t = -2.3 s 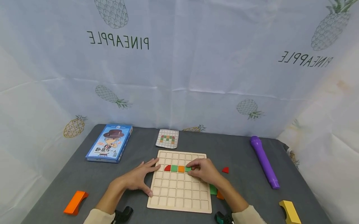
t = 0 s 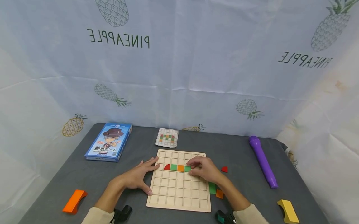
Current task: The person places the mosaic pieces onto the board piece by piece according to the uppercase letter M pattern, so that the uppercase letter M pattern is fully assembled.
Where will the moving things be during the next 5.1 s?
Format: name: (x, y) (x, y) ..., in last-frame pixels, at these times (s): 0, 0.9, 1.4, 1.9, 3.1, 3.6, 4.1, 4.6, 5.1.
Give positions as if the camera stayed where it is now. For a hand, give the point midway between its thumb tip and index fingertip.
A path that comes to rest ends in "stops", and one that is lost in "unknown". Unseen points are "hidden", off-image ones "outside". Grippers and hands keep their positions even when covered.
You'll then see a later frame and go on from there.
red quarter-circle mosaic tile: (225, 169) (225, 169) (225, 169) (225, 169) (225, 170) (228, 163) (223, 166) (213, 166) (206, 166)
right hand: (187, 171) (213, 165) (223, 167) (224, 169) (224, 171) (225, 167) (219, 170) (209, 171) (203, 170)

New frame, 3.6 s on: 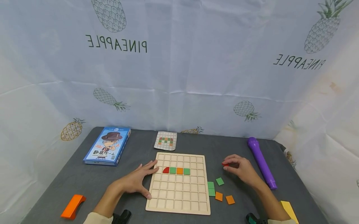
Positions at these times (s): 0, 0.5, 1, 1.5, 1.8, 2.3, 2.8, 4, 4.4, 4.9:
red quarter-circle mosaic tile: (226, 164) (221, 167) (212, 168) (205, 168) (200, 170) (194, 171) stops
right hand: (224, 169) (218, 171) (208, 172) (202, 172) (197, 172) (191, 175) stops

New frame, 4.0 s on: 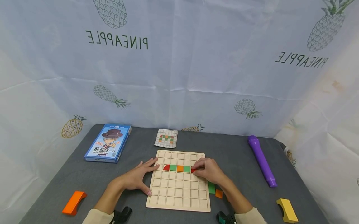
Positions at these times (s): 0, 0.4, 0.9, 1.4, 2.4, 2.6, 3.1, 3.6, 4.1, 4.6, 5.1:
green square mosaic tile: (211, 185) (211, 185) (211, 185) (211, 185) (211, 185) (211, 185) (211, 185) (211, 185) (212, 183) (212, 183) (213, 174)
right hand: (192, 174) (192, 173) (192, 173) (193, 172) (210, 172) (210, 176) (210, 182) (210, 185) (210, 187) (211, 187) (212, 179)

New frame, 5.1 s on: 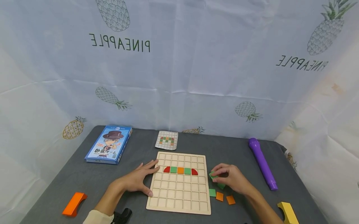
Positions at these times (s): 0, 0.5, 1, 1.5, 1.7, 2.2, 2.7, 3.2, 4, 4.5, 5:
green square mosaic tile: (213, 176) (203, 173) (191, 174) (180, 176) (175, 177) (168, 176) stops
right hand: (212, 181) (203, 178) (190, 177) (178, 180) (173, 180) (167, 180) (165, 180) (165, 181) (165, 181) (165, 181) (167, 176)

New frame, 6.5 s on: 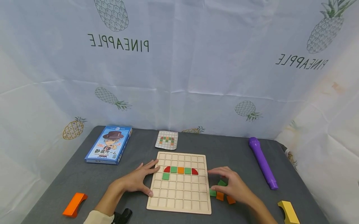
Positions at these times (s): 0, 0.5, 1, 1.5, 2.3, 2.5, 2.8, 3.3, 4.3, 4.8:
orange square mosaic tile: (220, 196) (220, 196) (220, 196) (220, 196) (222, 192) (222, 188) (220, 183) (208, 181) (182, 178) (172, 179)
right hand: (210, 182) (219, 193) (219, 199) (219, 200) (221, 196) (221, 192) (219, 188) (207, 185) (181, 182) (171, 183)

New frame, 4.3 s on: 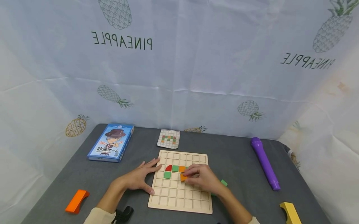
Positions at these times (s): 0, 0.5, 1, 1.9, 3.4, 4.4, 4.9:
orange square mosaic tile: (184, 177) (174, 178) (169, 181) (166, 183) stops
right hand: (183, 181) (172, 183) (167, 185) (164, 188) (167, 186) (196, 183) (215, 181)

